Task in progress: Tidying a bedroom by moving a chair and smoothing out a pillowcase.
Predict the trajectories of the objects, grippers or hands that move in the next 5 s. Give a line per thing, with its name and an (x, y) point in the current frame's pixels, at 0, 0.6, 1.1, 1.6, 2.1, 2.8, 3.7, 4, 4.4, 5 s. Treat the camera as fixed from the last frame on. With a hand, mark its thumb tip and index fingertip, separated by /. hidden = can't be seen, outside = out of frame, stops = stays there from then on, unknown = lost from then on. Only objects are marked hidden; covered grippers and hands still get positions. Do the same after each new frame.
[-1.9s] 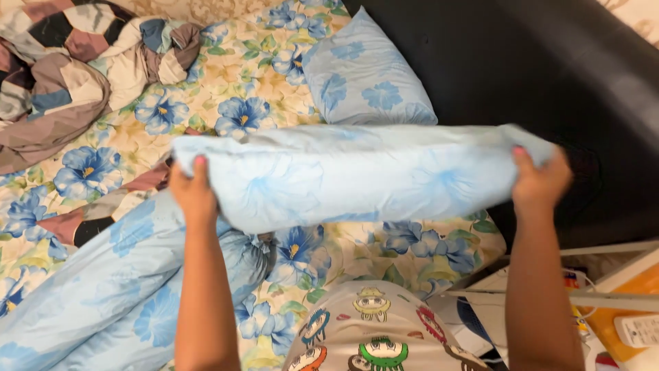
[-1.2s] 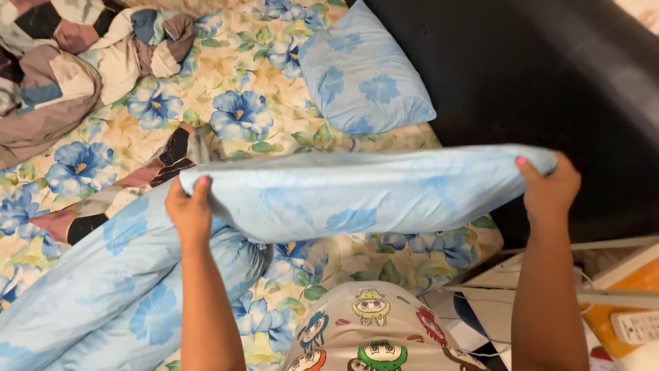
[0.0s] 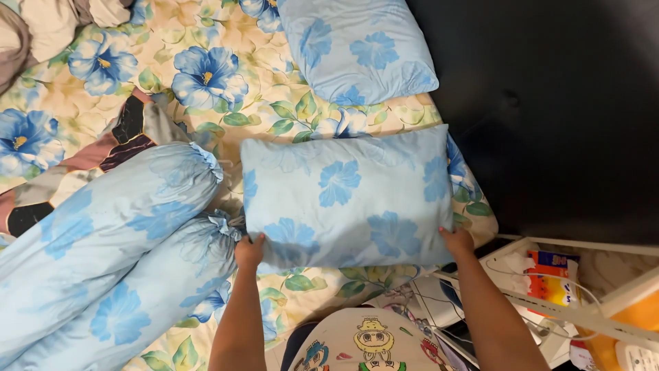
light blue floral pillow: (348, 201) (346, 202) (349, 190) (351, 193) (350, 193) (349, 197) (325, 221) (295, 247) (230, 313) outside
left hand: (264, 233)/(252, 236) (247, 220)/(238, 214) (345, 164)/(340, 146) (256, 178)/(240, 176) (273, 225)/(249, 213) (268, 192)/(248, 199) (195, 249)/(200, 253) (150, 315)/(159, 310) outside outside
right hand: (439, 226)/(451, 229) (436, 204)/(446, 192) (357, 161)/(360, 142) (429, 166)/(445, 156) (420, 210)/(438, 195) (427, 194)/(444, 194) (438, 195)/(440, 188) (407, 197)/(410, 186) (333, 217)/(335, 204) (173, 328)/(171, 307)

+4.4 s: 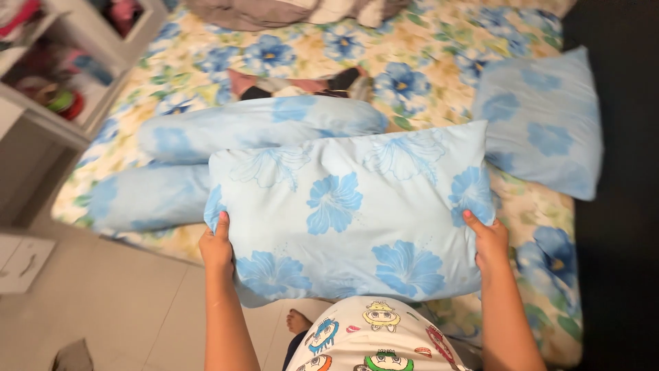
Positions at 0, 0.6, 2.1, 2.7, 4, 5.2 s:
light blue floral pillow: (350, 214) (245, 246) outside outside outside outside
left hand: (224, 212)/(229, 216) (58, 352)/(80, 346) outside outside outside outside
right hand: (466, 213)/(470, 208) (315, 192)/(319, 182) outside outside outside outside

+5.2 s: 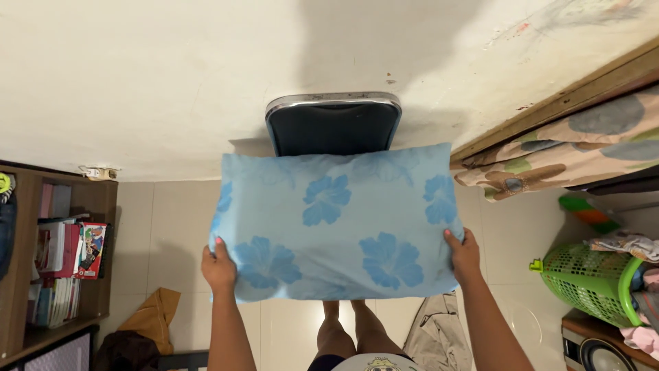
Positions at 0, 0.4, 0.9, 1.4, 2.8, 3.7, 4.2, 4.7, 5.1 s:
light blue floral pillow: (338, 225) (340, 230) (333, 238) (333, 238) (333, 238) hidden hidden hidden hidden
left hand: (221, 238)/(221, 246) (288, 212)/(271, 198) (309, 208)/(297, 187) (310, 248)/(291, 227) outside outside outside unknown
right hand: (448, 231)/(453, 226) (415, 208)/(429, 190) (390, 214)/(396, 191) (375, 249)/(380, 222) outside outside outside unknown

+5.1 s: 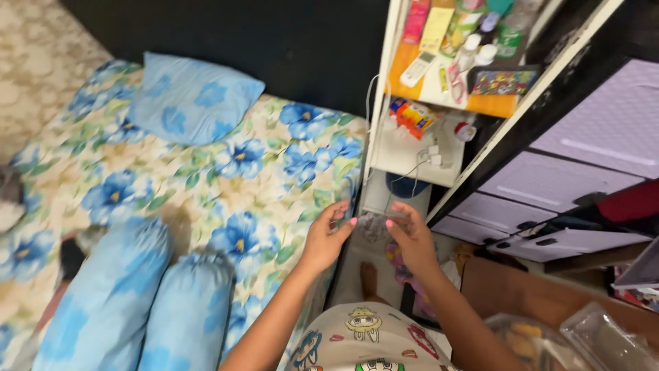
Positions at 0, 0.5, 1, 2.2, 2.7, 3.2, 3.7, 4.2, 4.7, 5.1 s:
white remote control: (418, 68) (418, 68) (424, 60) (329, 75) (314, 105) (344, 105) (379, 112) (409, 114) (420, 97) (429, 98)
left hand: (353, 221)/(346, 202) (405, 136)/(401, 123) (423, 88)/(417, 63) (347, 118)/(297, 82) (333, 145)/(278, 109) (356, 147)/(308, 104) (378, 146)/(360, 107) (403, 134)/(399, 113) (415, 115)/(413, 96) (405, 129)/(399, 110)
right hand: (390, 225)/(394, 205) (406, 145)/(411, 130) (428, 113)/(433, 103) (340, 87)/(335, 70) (324, 114)/(323, 93) (353, 112)/(352, 94) (375, 134)/(379, 118) (409, 129)/(414, 123) (421, 118)/(426, 114) (416, 137)/(421, 128)

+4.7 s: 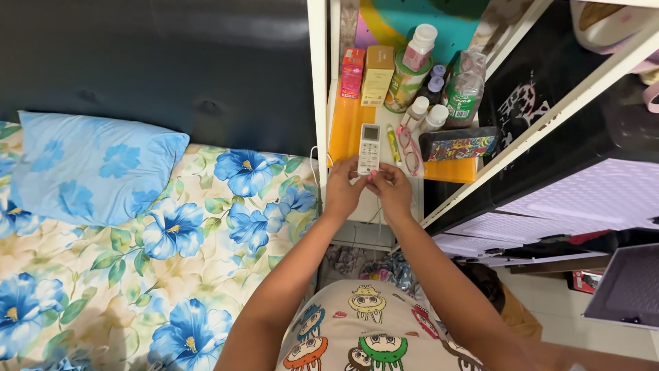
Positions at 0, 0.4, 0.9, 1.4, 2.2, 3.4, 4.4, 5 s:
light blue floral pillow: (98, 169) (98, 169) (98, 169) (98, 169) (98, 169) (105, 166) (204, 260) (211, 249)
left hand: (366, 178)/(360, 156) (357, 200)/(347, 179) (256, 279)/(234, 265) (174, 359)/(150, 353) (153, 255)/(137, 255) (164, 222)/(162, 216) (284, 316)/(280, 307) (191, 303)/(167, 305)
right hand: (374, 173)/(378, 165) (372, 200)/(376, 184) (297, 251)/(296, 229) (220, 304)/(215, 286) (175, 243)/(174, 232) (174, 206)/(166, 202) (294, 291)/(285, 282) (291, 243)/(313, 228)

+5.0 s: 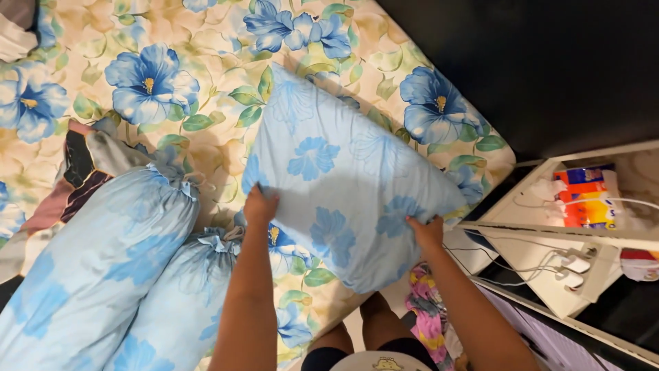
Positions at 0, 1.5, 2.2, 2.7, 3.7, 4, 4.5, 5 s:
light blue floral pillow: (345, 180) (337, 216) (315, 212) (314, 176) (318, 170) (320, 172) (319, 153) (317, 151)
left hand: (279, 200)/(255, 184) (267, 198)/(244, 179) (194, 201)/(138, 181) (281, 203)/(261, 182) (266, 201)/(242, 187) (304, 135)/(289, 114) (315, 155)/(301, 136) (307, 140)/(294, 122)
right hand: (409, 217)/(438, 214) (406, 176)/(417, 153) (410, 118)/(425, 85) (365, 174)/(361, 144) (394, 168)/(396, 145) (330, 128)/(328, 104) (334, 149)/(331, 128) (325, 134)/(322, 111)

